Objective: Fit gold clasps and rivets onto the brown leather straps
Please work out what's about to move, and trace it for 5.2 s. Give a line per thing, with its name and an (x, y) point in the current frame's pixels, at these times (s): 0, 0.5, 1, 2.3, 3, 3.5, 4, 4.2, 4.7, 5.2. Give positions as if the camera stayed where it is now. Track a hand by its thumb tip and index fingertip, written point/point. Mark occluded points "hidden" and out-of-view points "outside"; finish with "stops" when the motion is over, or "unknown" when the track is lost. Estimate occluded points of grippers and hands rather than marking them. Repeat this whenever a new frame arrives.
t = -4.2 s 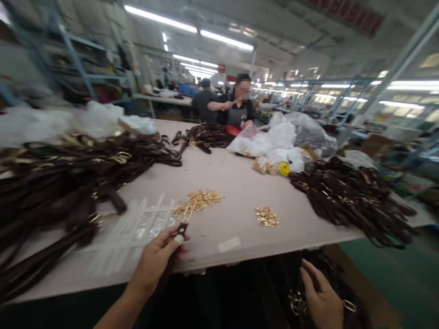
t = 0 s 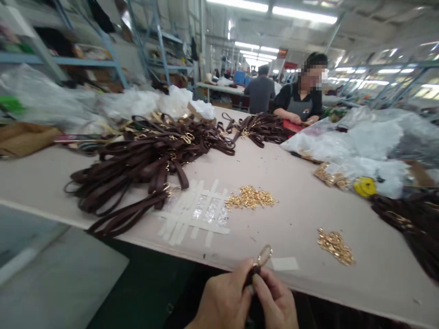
brown leather strap with gold clasp: (254, 281) (329, 270) (395, 260) stops
brown leather strap with gold clasp: (134, 214) (134, 214) (144, 201) (209, 260) (213, 270) (224, 268) (226, 267) (228, 269) stops
left hand: (247, 285)/(256, 262) (171, 213)/(177, 204) (153, 202)/(153, 197) (220, 265)/(234, 244) (218, 272)/(235, 254) (228, 265)/(233, 247) (239, 273)/(243, 257) (244, 277)/(245, 263) (241, 275)/(247, 264) (240, 277)/(249, 267)

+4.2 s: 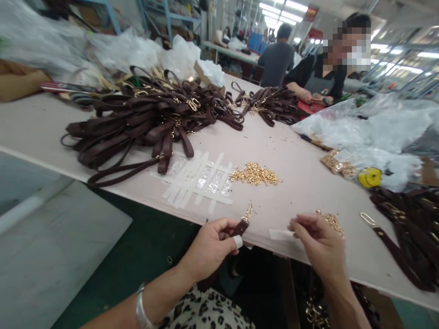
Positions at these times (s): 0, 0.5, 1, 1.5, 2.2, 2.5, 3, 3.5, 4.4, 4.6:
brown leather strap with gold clasp: (235, 232) (235, 231) (235, 234) (236, 235) (237, 239) (237, 244) (234, 268) (246, 258) (231, 272) (235, 277)
left hand: (247, 241)/(248, 231) (244, 240)/(250, 231) (242, 241)/(251, 235) (245, 244)/(253, 237) (242, 245)/(255, 236) (236, 249)/(252, 239) (256, 248)/(258, 246) (256, 253)/(257, 261) (235, 237)/(237, 240) (235, 238)/(237, 237)
right hand: (295, 223)/(297, 219) (251, 231)/(257, 220) (248, 233)/(251, 229) (252, 238)/(253, 230) (252, 241)/(256, 235) (249, 241)/(263, 226) (261, 243)/(264, 227) (253, 263)/(252, 241) (233, 285)/(219, 269) (237, 288)/(219, 280)

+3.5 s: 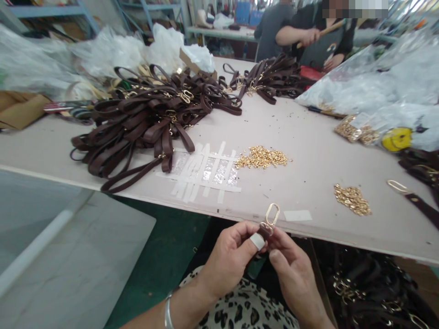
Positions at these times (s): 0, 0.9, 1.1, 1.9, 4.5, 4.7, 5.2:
brown leather strap with gold clasp: (259, 241) (248, 256) (253, 260) (261, 268) hidden hidden hidden
brown leather strap with gold clasp: (133, 175) (133, 175) (133, 175) (133, 175) (133, 175) (133, 175) (124, 180)
brown leather strap with gold clasp: (185, 139) (185, 139) (185, 139) (185, 139) (178, 132) (182, 135) (196, 150)
left hand: (269, 236)/(271, 243) (245, 223)/(248, 225) (246, 224)/(248, 223) (254, 229)/(250, 226) (191, 145)/(188, 140) (198, 151)/(198, 148) (142, 166)/(148, 157)
right hand: (268, 245)/(264, 224) (250, 268)/(235, 255) (254, 271)/(236, 265) (267, 259)/(245, 254) unknown

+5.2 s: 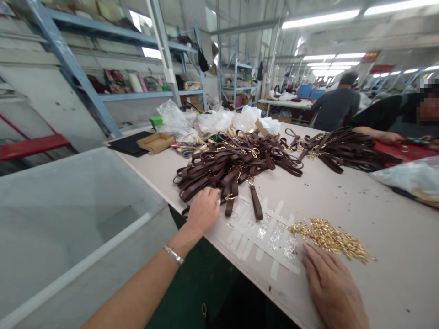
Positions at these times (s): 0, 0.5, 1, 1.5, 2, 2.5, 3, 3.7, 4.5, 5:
brown leather strap with gold clasp: (199, 207) (236, 230) outside outside outside outside outside outside outside outside
left hand: (218, 203)/(223, 196) (235, 236)/(245, 232) outside outside outside/(319, 316) outside outside outside outside (331, 321)/(332, 298)
right hand: (306, 262)/(303, 247) (327, 319)/(321, 304) outside outside outside outside outside outside outside unknown

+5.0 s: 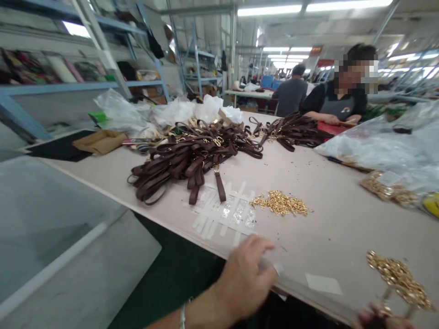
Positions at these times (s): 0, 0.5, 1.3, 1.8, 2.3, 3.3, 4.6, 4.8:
brown leather strap with gold clasp: (220, 186) (219, 188) (230, 222) (241, 251) (263, 272) (268, 292) (261, 291) (262, 293)
left hand: (275, 266)/(277, 249) (221, 179)/(217, 172) (230, 225)/(237, 222) (246, 251)/(249, 243) (266, 274)/(274, 259) (271, 296)/(285, 283) (277, 292)/(279, 280) (277, 295)/(279, 280)

